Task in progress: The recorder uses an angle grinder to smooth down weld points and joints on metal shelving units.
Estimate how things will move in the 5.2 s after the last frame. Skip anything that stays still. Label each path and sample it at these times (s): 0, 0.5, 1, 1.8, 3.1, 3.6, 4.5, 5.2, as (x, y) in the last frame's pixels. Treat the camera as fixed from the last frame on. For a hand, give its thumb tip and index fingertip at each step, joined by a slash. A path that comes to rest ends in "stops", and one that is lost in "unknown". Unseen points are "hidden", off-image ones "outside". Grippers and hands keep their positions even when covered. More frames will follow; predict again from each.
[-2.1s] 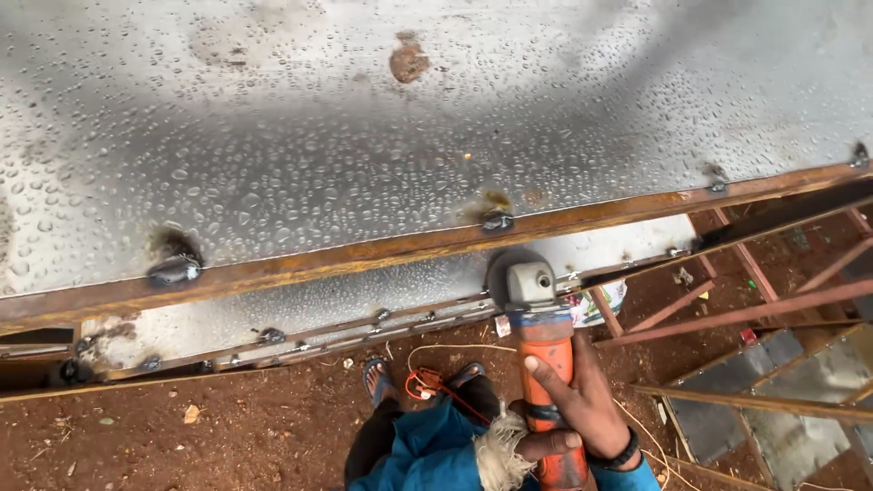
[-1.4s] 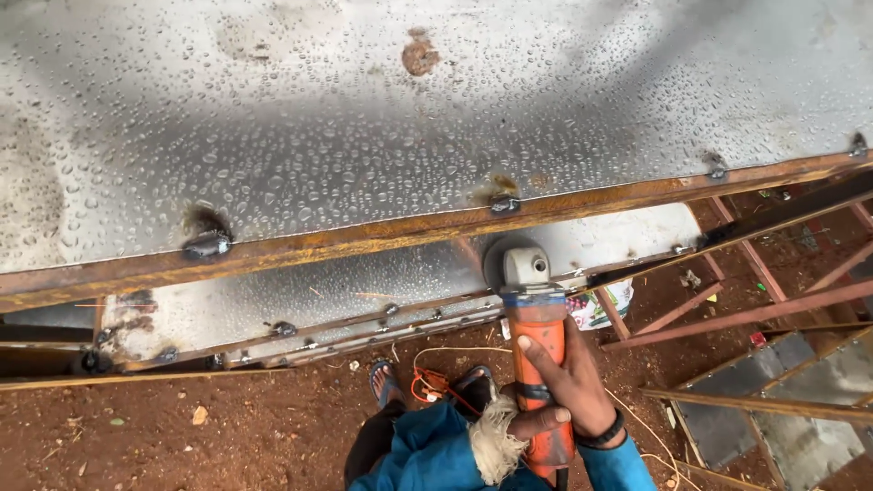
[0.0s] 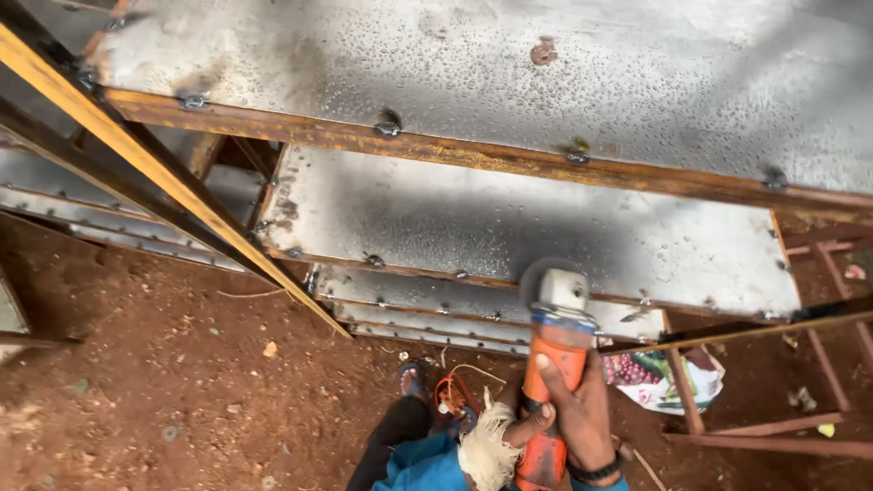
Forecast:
orange angle grinder: (554, 366) (501, 367) (497, 369) (494, 357) (422, 350) (426, 347) (359, 324) (347, 318)
left hand: (552, 423)/(545, 382) (499, 399)/(501, 365) (489, 402)/(500, 370) (472, 386)/(496, 357) (413, 396)/(432, 357) (410, 395)/(434, 351) (361, 374)/(373, 334) (343, 366)/(357, 321)
right hand: (546, 355)/(561, 336) (488, 356)/(514, 336) (486, 354)/(517, 336) (480, 345)/(513, 332) (398, 343)/(434, 317) (402, 339)/(438, 317) (328, 319)/(364, 295) (313, 318)/(357, 293)

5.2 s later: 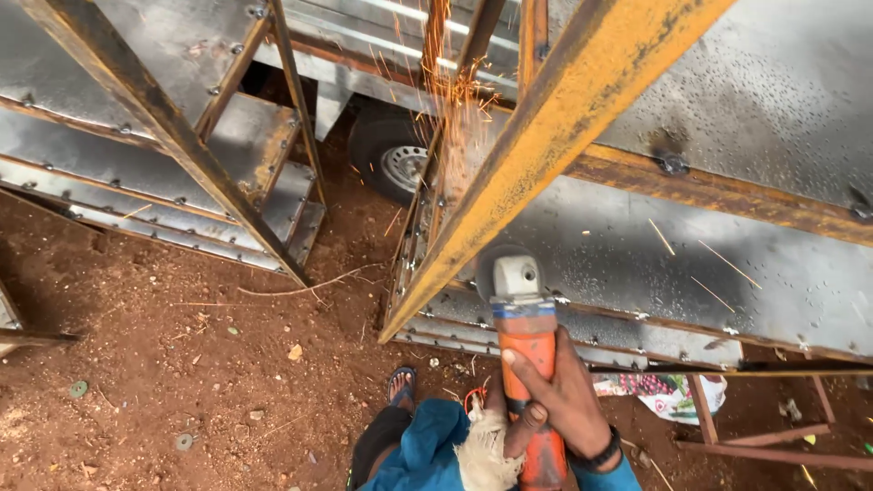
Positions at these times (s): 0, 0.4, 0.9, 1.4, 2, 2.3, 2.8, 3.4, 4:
orange angle grinder: (528, 355) (522, 341) (498, 294) (489, 263) (489, 242) (506, 219) (490, 212) (482, 209) (481, 201)
left hand: (539, 405)/(513, 354) (537, 383)/(513, 340) (521, 332)/(499, 304) (523, 292)/(492, 270) (519, 269)/(488, 255) (539, 240)/(514, 222) (518, 233)/(503, 238) (511, 227)/(486, 220) (513, 225)/(496, 220)
right hand: (514, 356)/(535, 328) (506, 334)/(524, 309) (482, 314)/(502, 267) (479, 290)/(477, 248) (482, 270)/(477, 236) (493, 237)/(480, 189) (475, 228)/(469, 176) (464, 228)/(462, 185) (468, 223)/(459, 189)

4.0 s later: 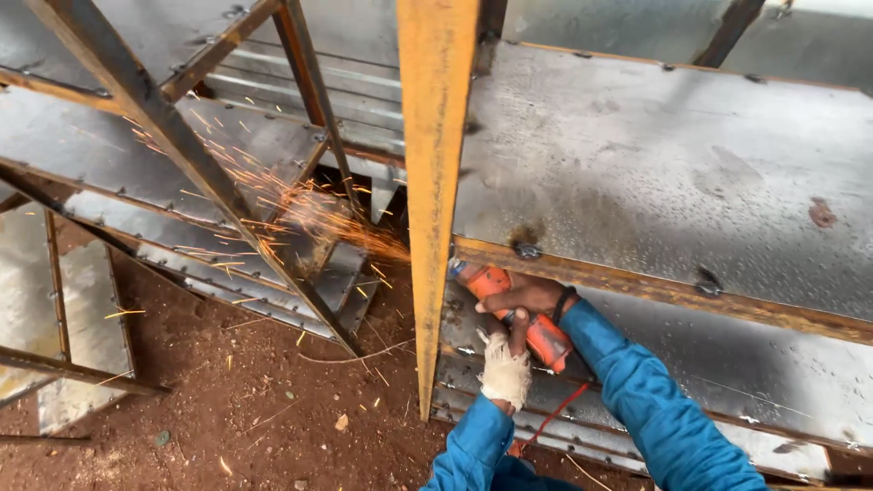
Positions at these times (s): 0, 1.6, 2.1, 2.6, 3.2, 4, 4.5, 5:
orange angle grinder: (498, 292) (524, 336) outside outside outside outside outside outside
left hand: (522, 318)/(515, 310) (525, 391)/(533, 368) unknown
right hand: (484, 313)/(482, 279) (513, 360)/(514, 314) outside outside outside outside outside outside

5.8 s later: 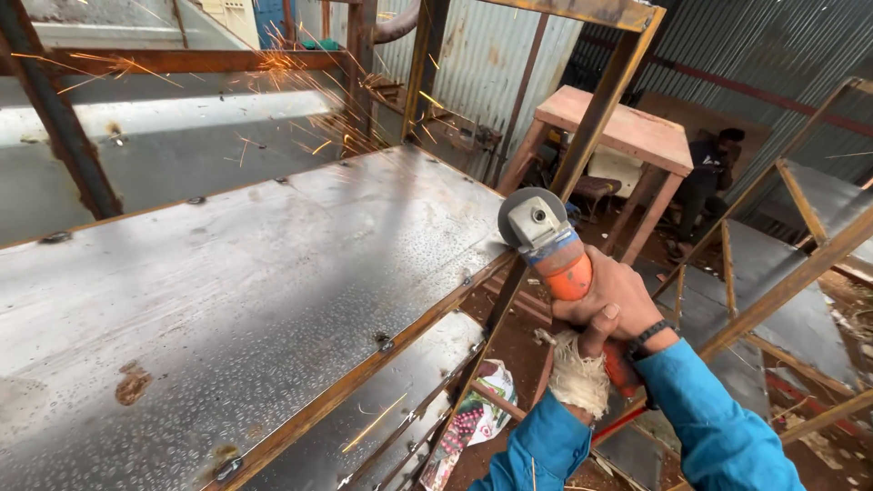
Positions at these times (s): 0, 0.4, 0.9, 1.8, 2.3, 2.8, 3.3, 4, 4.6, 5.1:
orange angle grinder: (570, 281) (571, 274) (571, 273) (568, 271) (583, 271) (585, 256) (579, 249) (565, 296) (555, 293) (552, 297)
left hand: (607, 314)/(601, 290) (606, 309)/(614, 313) (613, 303)/(609, 313) (621, 311)/(605, 307) (634, 284)/(591, 265) (623, 269)/(588, 255) (630, 283)/(599, 252) (621, 326)/(575, 291) (606, 334)/(553, 281) (608, 330)/(558, 278)
right hand: (557, 308)/(577, 271) (556, 308)/(574, 261) (557, 301)/(576, 263) (558, 295)/(565, 256) (569, 286)/(560, 253) (570, 271)/(561, 254) (556, 270)/(562, 259) (547, 316)/(531, 276) (536, 318)/(540, 287) (537, 322)/(540, 286)

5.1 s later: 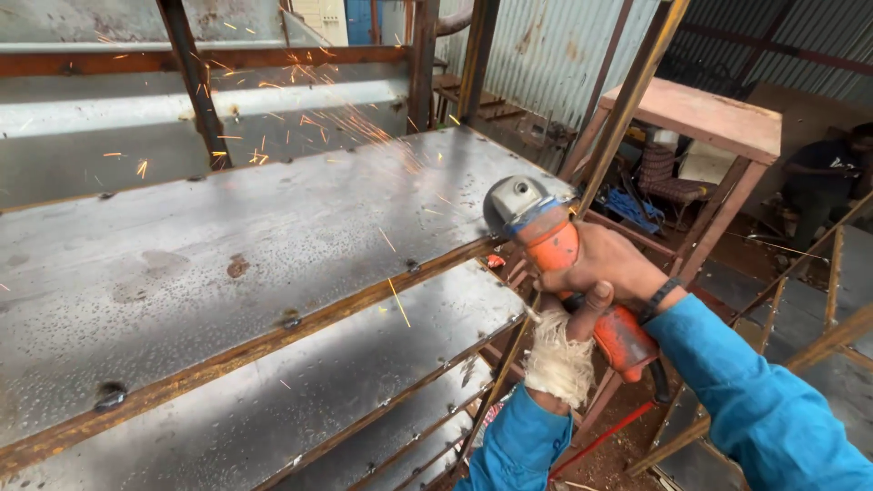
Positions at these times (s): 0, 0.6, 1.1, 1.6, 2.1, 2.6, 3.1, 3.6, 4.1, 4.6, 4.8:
orange angle grinder: (562, 259) (561, 252) (523, 272) (504, 277) (497, 275) (498, 273) (446, 296) (390, 321) (375, 340) stops
left hand: (603, 285)/(573, 244) (598, 274)/(574, 244) (585, 316)/(538, 282) (562, 326)/(521, 287) (552, 327)/(519, 291) (554, 311)/(522, 267) (514, 338)/(458, 285) (423, 383)/(415, 312) (393, 406)/(398, 322) (390, 401)/(408, 323) (377, 410)/(394, 320)
right hand: (546, 283)/(557, 252) (545, 277)/(556, 249) (505, 309)/(509, 258) (485, 312)/(494, 264) (479, 314)/(489, 263) (489, 300)/(499, 253) (433, 334)/(434, 275) (358, 352)/(387, 300) (347, 364)/(379, 311) (347, 362)/(385, 320) (356, 356)/(393, 311)

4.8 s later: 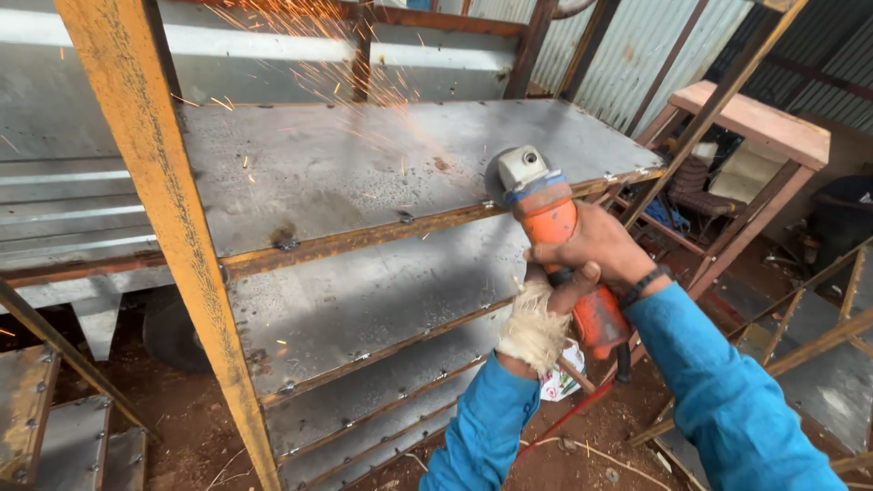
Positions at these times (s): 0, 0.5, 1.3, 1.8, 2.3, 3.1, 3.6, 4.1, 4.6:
orange angle grinder: (555, 239) (550, 238) (491, 248) (489, 254) (495, 253) (425, 268) (374, 262) (380, 262) (366, 238)
left hand: (592, 272)/(564, 234) (594, 282)/(558, 237) (543, 289)/(496, 247) (534, 292)/(497, 249) (545, 302)/(509, 249) (488, 326)/(446, 262) (429, 312)/(390, 253) (440, 305)/(391, 251) (422, 282)/(370, 234)
right hand: (534, 255)/(554, 231) (529, 261)/(541, 231) (467, 275)/(479, 232) (465, 275)/(487, 232) (474, 279)/(493, 231) (402, 300)/(414, 239) (357, 294)/(374, 245) (360, 292)/(371, 235) (349, 276)/(348, 226)

